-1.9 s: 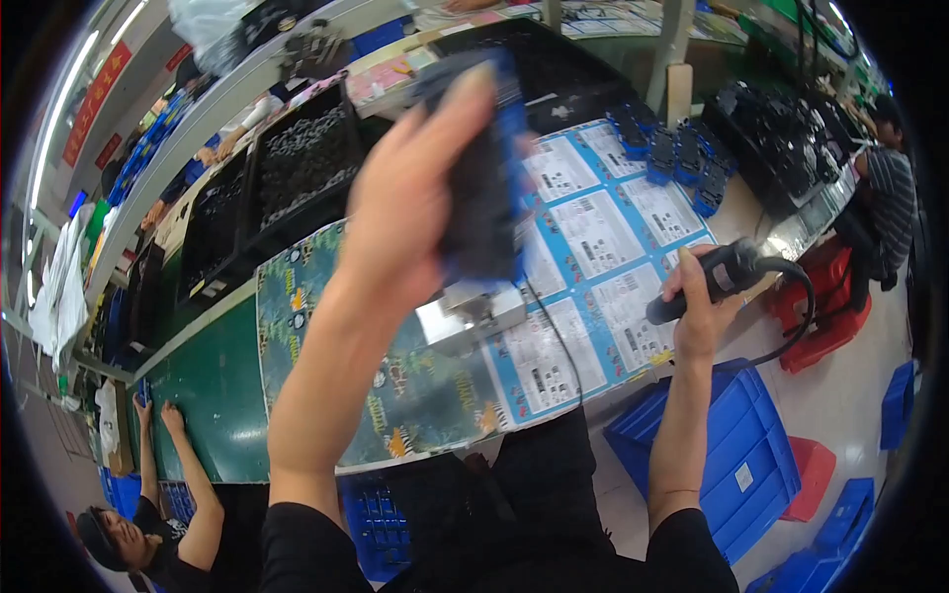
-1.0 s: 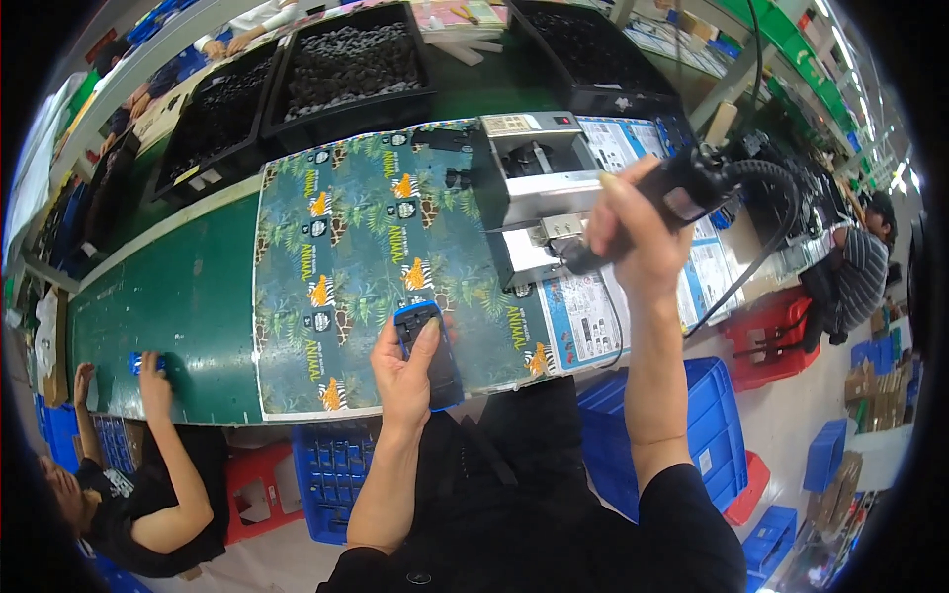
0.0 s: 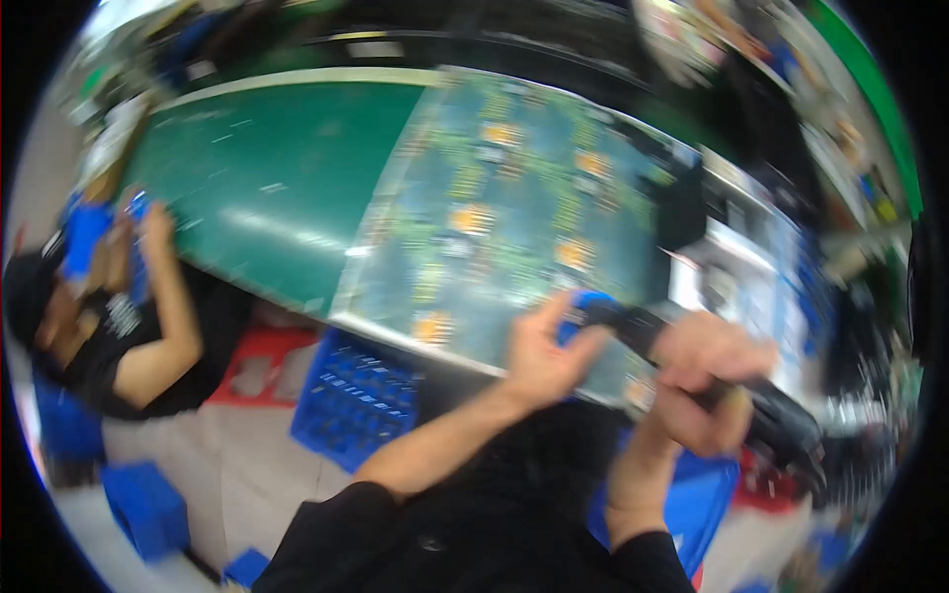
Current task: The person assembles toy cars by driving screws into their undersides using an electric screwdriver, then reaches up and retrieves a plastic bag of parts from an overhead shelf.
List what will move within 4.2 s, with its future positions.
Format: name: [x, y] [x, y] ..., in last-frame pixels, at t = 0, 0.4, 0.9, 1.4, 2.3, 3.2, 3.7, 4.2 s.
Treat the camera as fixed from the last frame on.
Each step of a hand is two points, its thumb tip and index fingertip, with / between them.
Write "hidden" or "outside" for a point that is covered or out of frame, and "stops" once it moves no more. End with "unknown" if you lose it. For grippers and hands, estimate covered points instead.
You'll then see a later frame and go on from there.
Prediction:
black electric screwdriver: [709, 378] [720, 387] [809, 416] [826, 364] [723, 440] [687, 450] [777, 401] [781, 404]
blue toy car: [584, 320] [589, 353] [655, 365] [709, 387] [642, 357] [586, 361] [446, 239] [208, 129]
left hand: [607, 331]/[603, 304] [628, 343]/[624, 308] [612, 362]/[611, 315] [608, 357]/[609, 307] [617, 343]/[610, 294] [641, 349]/[645, 300] [513, 302]/[544, 230] [320, 213]/[294, 191]
right hand: [741, 414]/[727, 368] [764, 411]/[756, 380] [846, 463]/[846, 417] [828, 323]/[822, 328] [731, 466]/[726, 428] [755, 492]/[729, 445] [826, 395]/[817, 382] [816, 391]/[806, 382]

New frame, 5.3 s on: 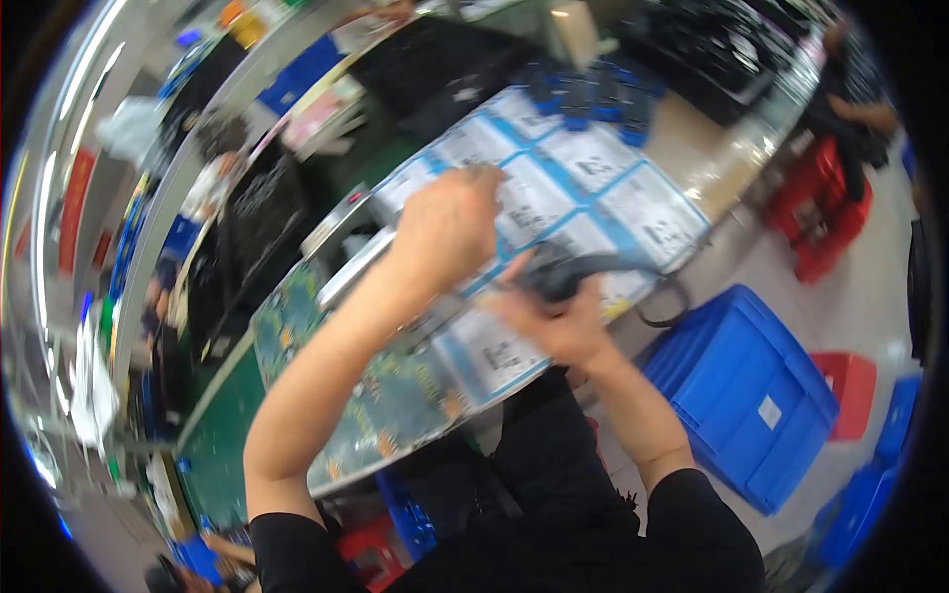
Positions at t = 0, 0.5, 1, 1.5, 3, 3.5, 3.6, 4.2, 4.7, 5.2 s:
black electric screwdriver: [552, 277] [518, 333] [573, 294] [415, 321] [347, 386] [349, 400] [355, 402] [387, 277] [367, 264] [365, 435]
blue toy car: hidden [560, 93] [484, 75] [330, 420] [323, 424] [324, 424] [327, 425] [344, 418] [342, 414] [335, 415]
left hand: [493, 207]/[498, 179] [553, 79]/[536, 93] [499, 78]/[492, 68] [348, 393]/[357, 379] [396, 382]/[389, 367] [408, 382]/[396, 368] [409, 383]/[397, 368] [411, 393]/[387, 361] [400, 393]/[379, 359] [392, 385]/[378, 358]
right hand: [493, 308]/[511, 277] [505, 341]/[518, 297] [504, 313]/[534, 304] [373, 302]/[385, 283] [321, 373]/[334, 367] [333, 406]/[355, 380] [342, 408]/[360, 381] [354, 254]/[365, 250] [331, 269]/[354, 270] [361, 440]/[363, 417]

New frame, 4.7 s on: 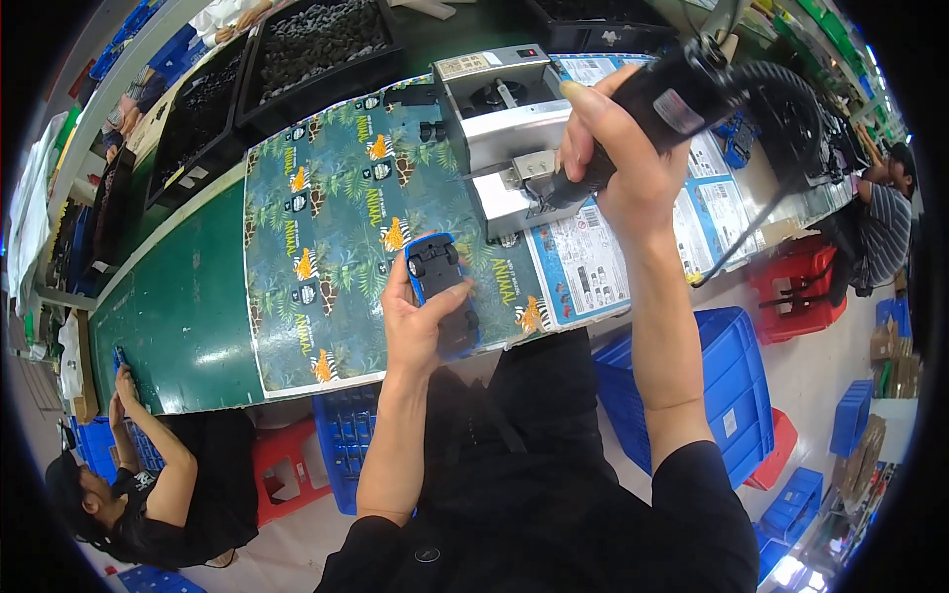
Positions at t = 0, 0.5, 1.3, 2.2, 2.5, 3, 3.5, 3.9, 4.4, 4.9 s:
black electric screwdriver: [641, 123] [584, 325] [537, 349] [702, 214] [704, 218] [720, 230] [677, 232] [688, 231] [704, 225] [676, 184]
blue toy car: [442, 295] [415, 298] [375, 293] [286, 222] [274, 273] [108, 342] stops
blue toy car: [704, 109] [704, 109] [704, 109] [704, 109] [704, 109] [704, 109] [704, 109] [678, 107] [604, 57] [399, 301]
left hand: [465, 289]/[440, 241] [452, 277]/[435, 241] [464, 275]/[448, 246] [303, 195]/[339, 187] [316, 300]/[296, 244] [269, 256]/[243, 211] [708, 103]/[684, 81] [692, 104]/[678, 97] [628, 52]/[610, 18] [396, 265]/[402, 256]
right hand: [587, 100]/[593, 117] [596, 330]/[566, 299] [494, 395]/[513, 352] [682, 188]/[684, 182] [689, 193]/[691, 189] [697, 218]/[695, 210] [651, 218]/[675, 202] [664, 227]/[681, 198] [677, 208]/[689, 200] [711, 152]/[685, 136]

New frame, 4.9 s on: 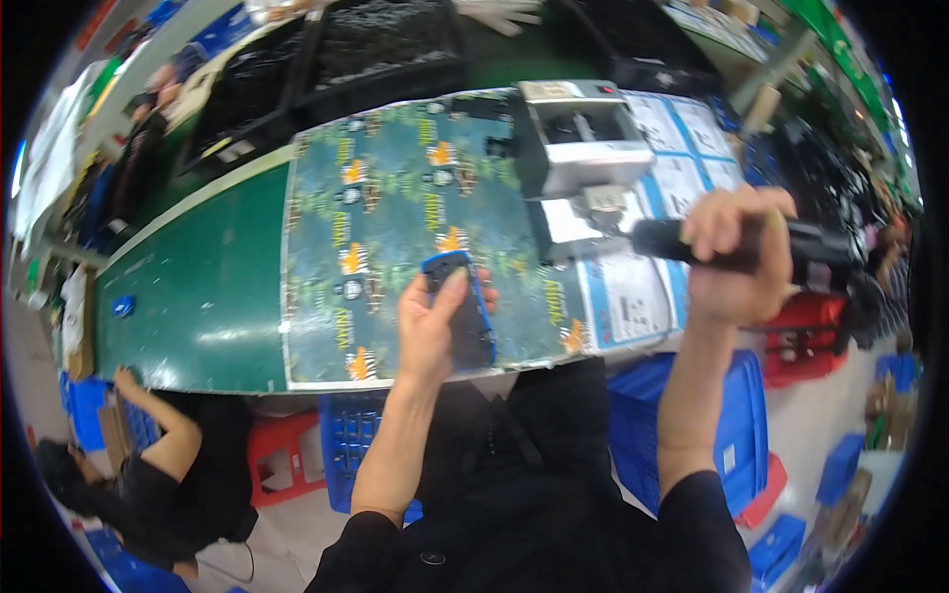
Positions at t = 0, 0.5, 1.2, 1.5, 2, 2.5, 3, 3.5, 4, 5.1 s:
black electric screwdriver: [741, 246] [721, 209] [701, 165] [719, 221] [740, 217] [701, 226] [644, 259] [728, 240] [691, 195] [640, 280]
blue toy car: [460, 311] [475, 310] [477, 308] [480, 304] [480, 307] [483, 307] [490, 306] [483, 305] [484, 305] [503, 306]
left hand: [462, 276]/[467, 268] [487, 293]/[476, 270] [491, 286]/[483, 264] [490, 286]/[481, 263] [493, 286]/[483, 262] [496, 286]/[487, 262] [506, 283]/[498, 266] [501, 285]/[491, 262] [502, 286]/[490, 262] [524, 291]/[517, 264]
right hand: [773, 224]/[754, 207] [685, 176]/[685, 172] [650, 134]/[652, 164] [700, 183]/[693, 193] [745, 174]/[732, 176] [677, 190]/[669, 201] [670, 225]/[637, 222] [713, 193]/[719, 194] [633, 176]/[644, 199] [632, 269]/[622, 262]

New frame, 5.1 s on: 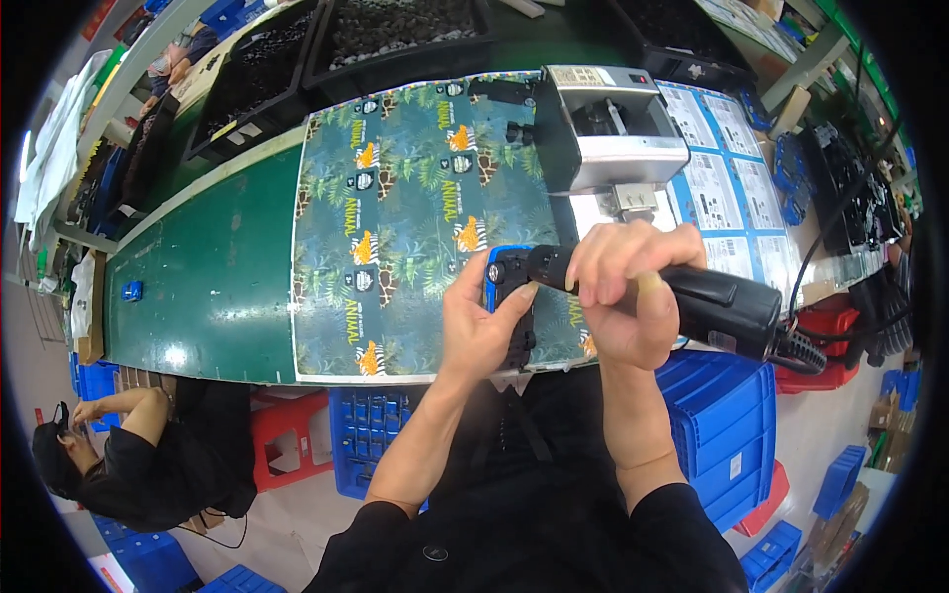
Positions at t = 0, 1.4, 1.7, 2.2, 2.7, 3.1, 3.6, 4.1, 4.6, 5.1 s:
black electric screwdriver: [660, 294] [764, 213] [749, 223] [674, 355] [664, 354] [646, 375] [646, 378] [757, 305] [764, 270] [708, 285]
blue toy car: [510, 304] [547, 315] [520, 312] [509, 305] [510, 304] [510, 301] [508, 303] [430, 273] [167, 295] [167, 295]
left hand: [533, 289]/[525, 259] [543, 318]/[539, 269] [521, 307]/[508, 258] [518, 296]/[504, 249] [519, 296]/[508, 252] [518, 296]/[515, 257] [516, 279]/[514, 257] [489, 298]/[461, 216] [289, 333]/[247, 276] [759, 125]/[758, 106]
right hand: [652, 281]/[641, 270] [703, 174]/[711, 182] [718, 179]/[705, 203] [651, 342]/[639, 325] [628, 347]/[622, 332] [593, 402]/[615, 370] [611, 408]/[615, 361] [769, 282]/[752, 270] [771, 243]/[765, 245] [687, 282]/[713, 261]

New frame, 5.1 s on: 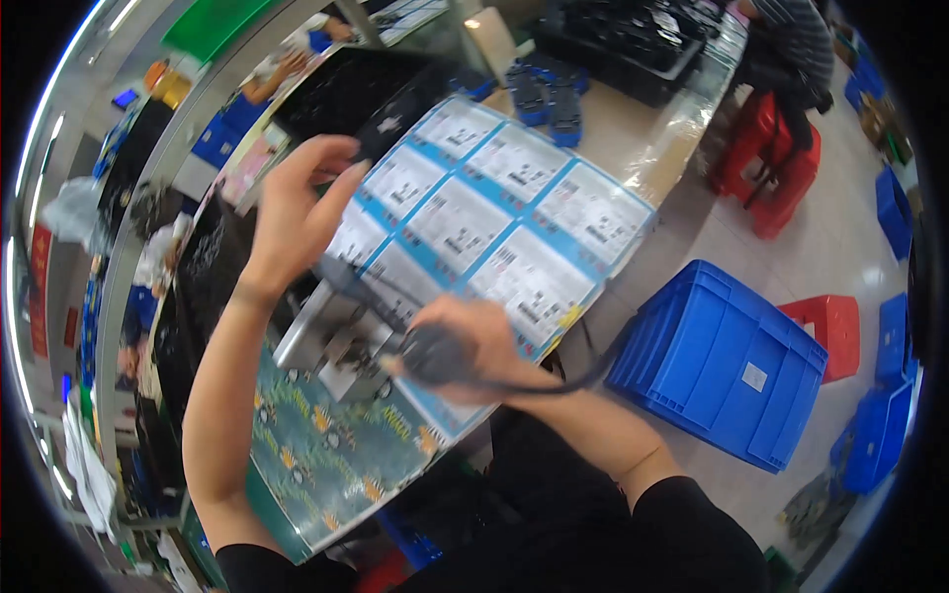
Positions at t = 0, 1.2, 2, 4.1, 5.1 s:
black electric screwdriver: [436, 353] [451, 318] [299, 376] [280, 465] [289, 473]
blue toy car: [528, 96] [183, 322] [314, 486] [319, 477] [323, 469]
left hand: [362, 172]/[355, 151] [170, 291]/[188, 258] [320, 456]/[323, 444] [334, 447]/[327, 432] [346, 447]/[330, 429]
right hand: [407, 372]/[417, 334] [405, 338]/[429, 330] [270, 359]/[277, 345] [268, 453]/[264, 440] [287, 487]/[290, 465]

